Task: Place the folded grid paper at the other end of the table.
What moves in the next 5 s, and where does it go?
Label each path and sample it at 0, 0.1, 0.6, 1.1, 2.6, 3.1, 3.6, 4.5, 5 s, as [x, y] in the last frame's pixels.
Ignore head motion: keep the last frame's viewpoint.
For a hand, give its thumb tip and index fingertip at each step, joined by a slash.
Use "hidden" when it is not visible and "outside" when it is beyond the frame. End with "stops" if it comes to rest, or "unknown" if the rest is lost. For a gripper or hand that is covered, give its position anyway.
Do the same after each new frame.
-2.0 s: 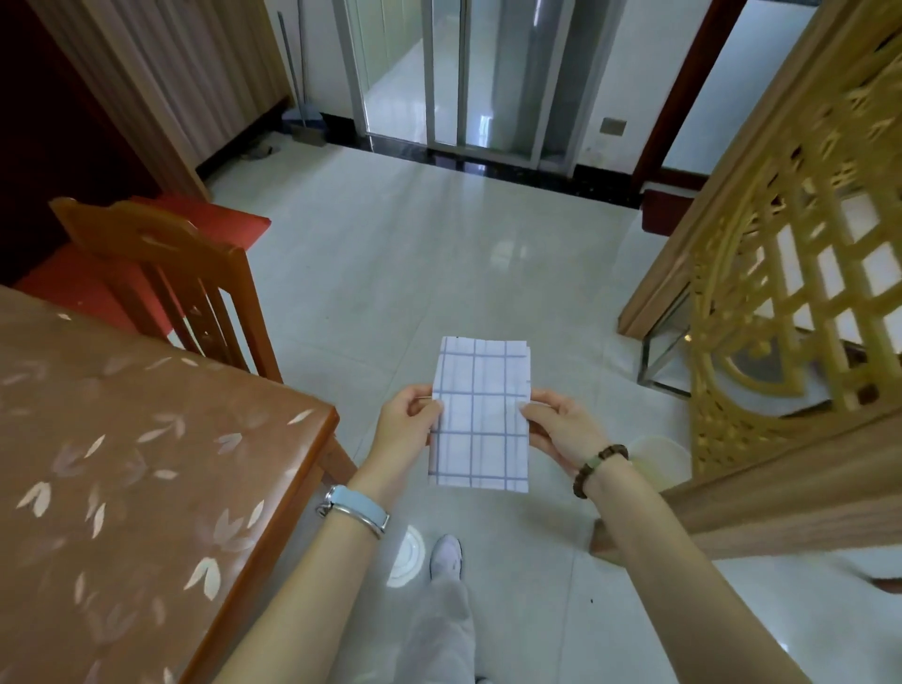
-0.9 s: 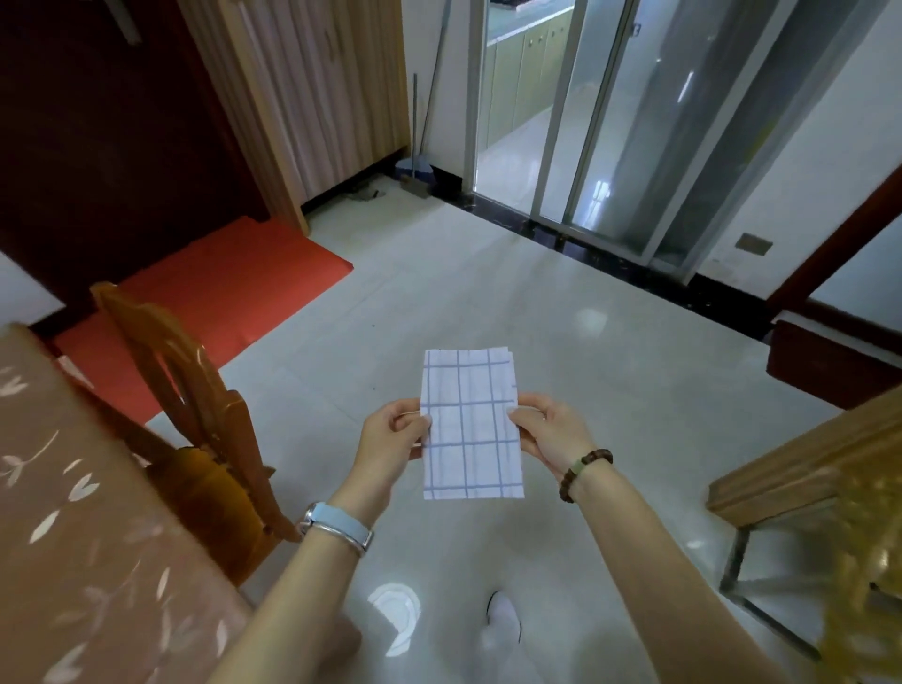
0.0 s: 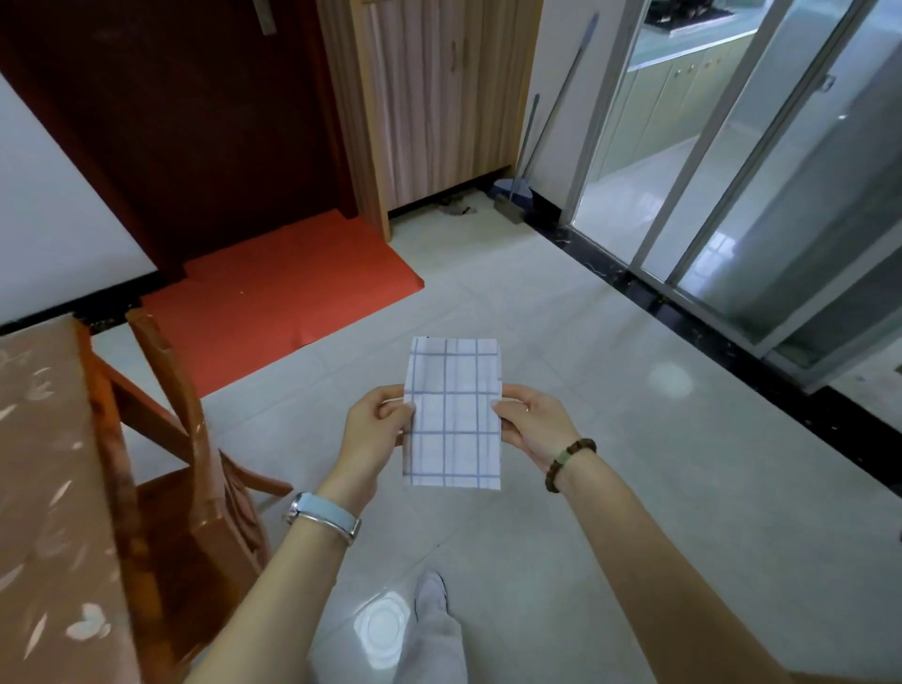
white grid paper: [452, 412] [443, 382] [377, 304] [347, 252] [153, 179] [83, 169] [29, 173] outside outside
left hand: [408, 408]/[414, 393] [399, 379]/[405, 365] [336, 304]/[341, 293] [312, 254]/[315, 246] [120, 186]/[124, 181] [54, 176]/[57, 169] [5, 180]/[8, 176] outside outside
right hand: [496, 407]/[484, 394] [482, 375]/[470, 365] [409, 290]/[398, 286] [370, 232]/[360, 231] [166, 161]/[154, 158] [88, 153]/[78, 156] [32, 161]/[16, 162] outside outside

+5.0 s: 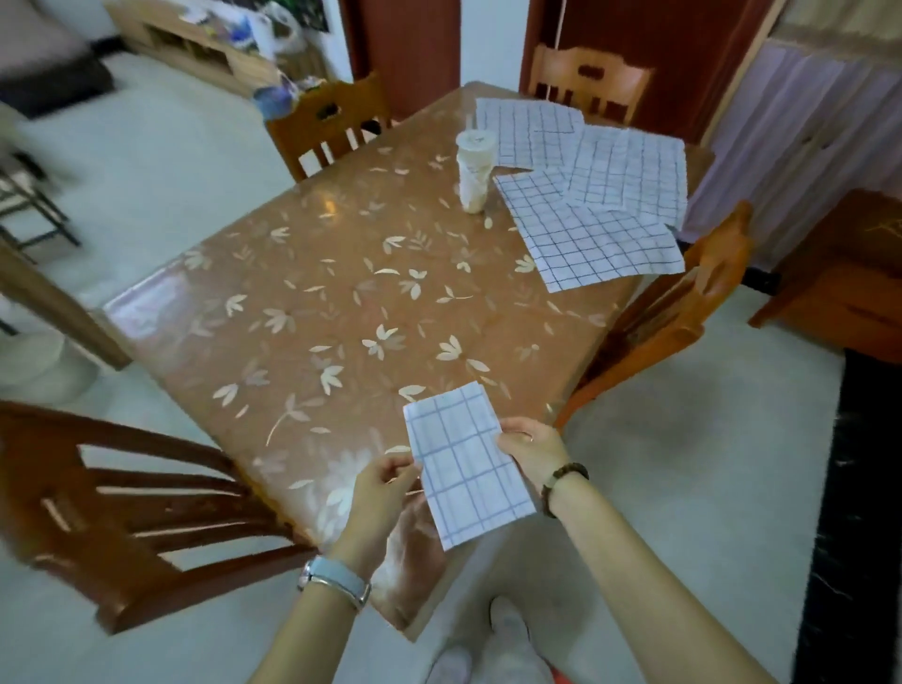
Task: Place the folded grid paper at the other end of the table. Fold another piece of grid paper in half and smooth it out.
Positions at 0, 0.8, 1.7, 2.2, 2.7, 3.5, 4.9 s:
white grid paper: [467, 463] [403, 509] [391, 524] [408, 521] [408, 521] [408, 521] hidden
left hand: [421, 466]/[426, 467] [363, 538]/[362, 534] [333, 553]/[333, 544] [303, 445]/[316, 430] [404, 350]/[423, 337] [764, 299]/[762, 300] outside
right hand: [501, 439]/[495, 429] [426, 478]/[414, 467] [417, 471]/[412, 466] [449, 361]/[433, 372] [601, 311]/[570, 315] outside outside

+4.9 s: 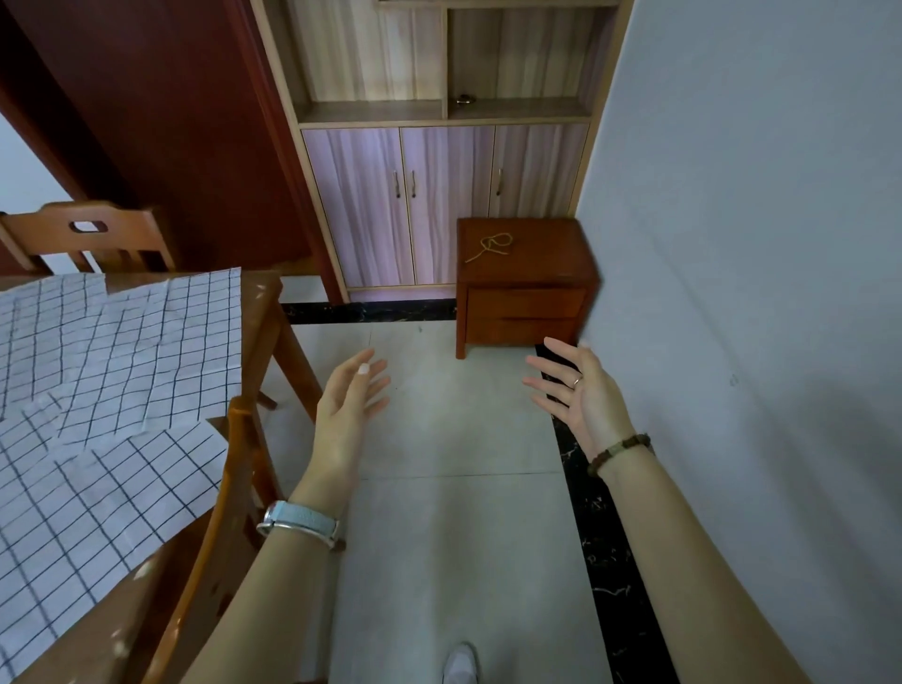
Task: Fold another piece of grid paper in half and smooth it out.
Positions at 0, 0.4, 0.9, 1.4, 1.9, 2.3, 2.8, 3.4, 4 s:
left hand: [365, 366]/[373, 349] [371, 315]/[378, 304] [402, 244]/[403, 242] [378, 217]/[381, 215] [317, 174]/[319, 177] [279, 175]/[281, 182] [249, 177]/[251, 181] [236, 201]/[231, 203] [180, 230]/[173, 235]
right hand: [575, 341]/[543, 340] [553, 278]/[526, 283] [558, 197]/[533, 210] [511, 175]/[490, 189] [429, 137]/[418, 146] [388, 122]/[374, 136] [334, 112]/[322, 126] [268, 128]/[260, 144] [193, 160]/[190, 178]

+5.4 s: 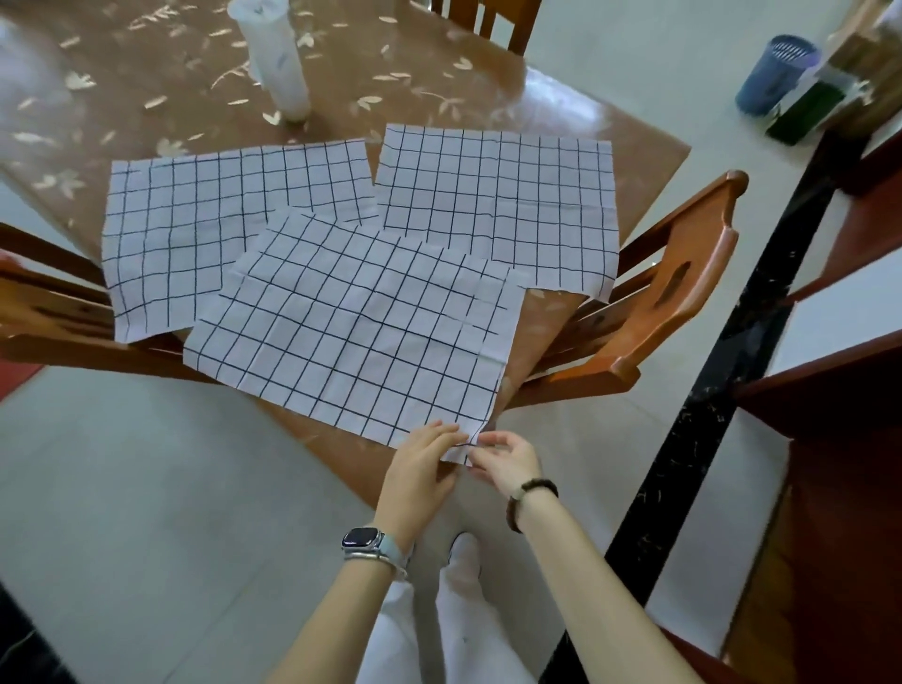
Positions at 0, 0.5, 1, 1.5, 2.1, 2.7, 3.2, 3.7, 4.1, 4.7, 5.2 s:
white grid paper: [364, 331] [371, 329] [372, 355] [357, 358] [332, 365] [338, 374] [343, 360] [337, 349] [330, 353] [343, 350] [346, 350]
left hand: [455, 472]/[465, 437] [451, 420]/[466, 413] [381, 431]/[403, 428] [243, 387]/[268, 428] [177, 369]/[182, 365] [179, 368]/[181, 388] [204, 382]/[201, 391] [241, 423]/[246, 422] [233, 424]/[229, 420] [240, 411]/[231, 409] [211, 380]/[219, 384]
right hand: [467, 457]/[477, 445] [495, 372]/[498, 383] [521, 336]/[520, 351] [455, 279]/[457, 287] [325, 237]/[328, 248] [313, 247]/[340, 251] [336, 245]/[339, 242] [403, 279]/[407, 274] [392, 287]/[403, 287] [407, 285]/[416, 290] [385, 274]/[395, 274]

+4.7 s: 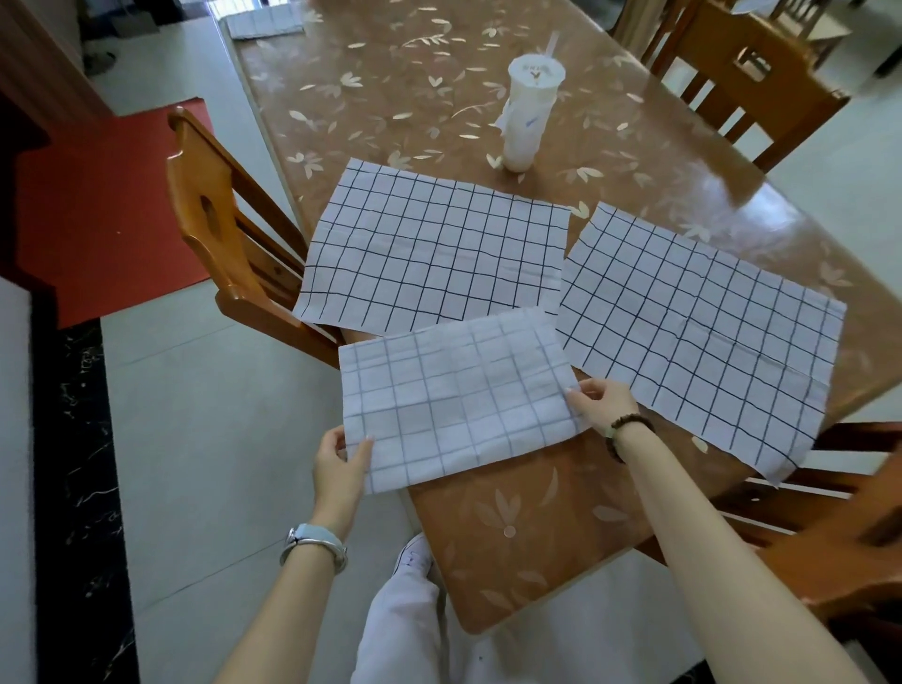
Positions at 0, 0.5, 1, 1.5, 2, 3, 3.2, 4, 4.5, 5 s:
white grid paper: [462, 398] [462, 395] [510, 373] [519, 369] [494, 361] [550, 161] [514, 278] [489, 397] stops
left hand: [368, 436]/[361, 428] [357, 395]/[361, 401] [402, 347]/[407, 350] [465, 312]/[470, 321] [462, 298]/[455, 312] [435, 113]/[432, 117] [422, 258]/[416, 260] [427, 370]/[425, 366] [419, 360]/[414, 367] [419, 359]/[407, 345]
right hand: [569, 387]/[572, 390] [550, 364]/[556, 364] [612, 371]/[636, 366] [578, 316]/[584, 297] [506, 295]/[509, 278] [657, 169]/[661, 154] [599, 296]/[601, 286] [556, 386]/[556, 384] [552, 376]/[563, 380] [554, 376]/[572, 365]

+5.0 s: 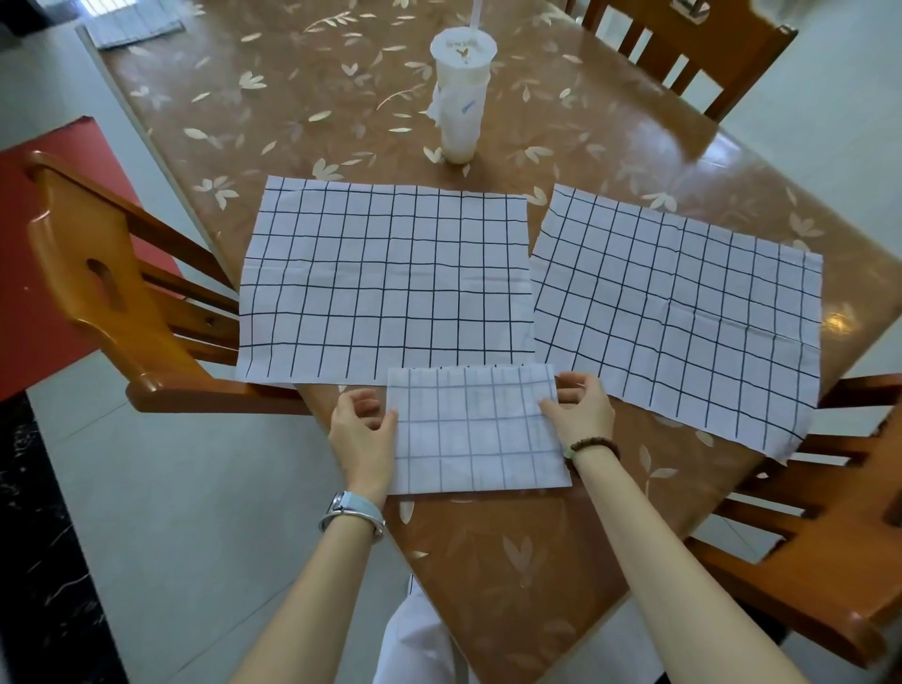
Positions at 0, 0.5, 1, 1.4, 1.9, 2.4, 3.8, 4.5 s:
white grid paper: [476, 429] [477, 428] [472, 429] [471, 430] [475, 430] [476, 431] [525, 433] [524, 430]
left hand: [391, 407]/[374, 393] [450, 444]/[450, 403] [464, 444]/[433, 394] [449, 436]/[414, 393] [402, 449]/[384, 429] [402, 444]/[393, 435] [477, 441]/[482, 426] [510, 448]/[503, 402]
right hand: [543, 396]/[560, 379] [510, 410]/[508, 377] [470, 429]/[481, 385] [486, 425]/[500, 380] [474, 424]/[468, 405] [488, 419]/[480, 407] [560, 440]/[562, 438] [560, 432]/[570, 418]

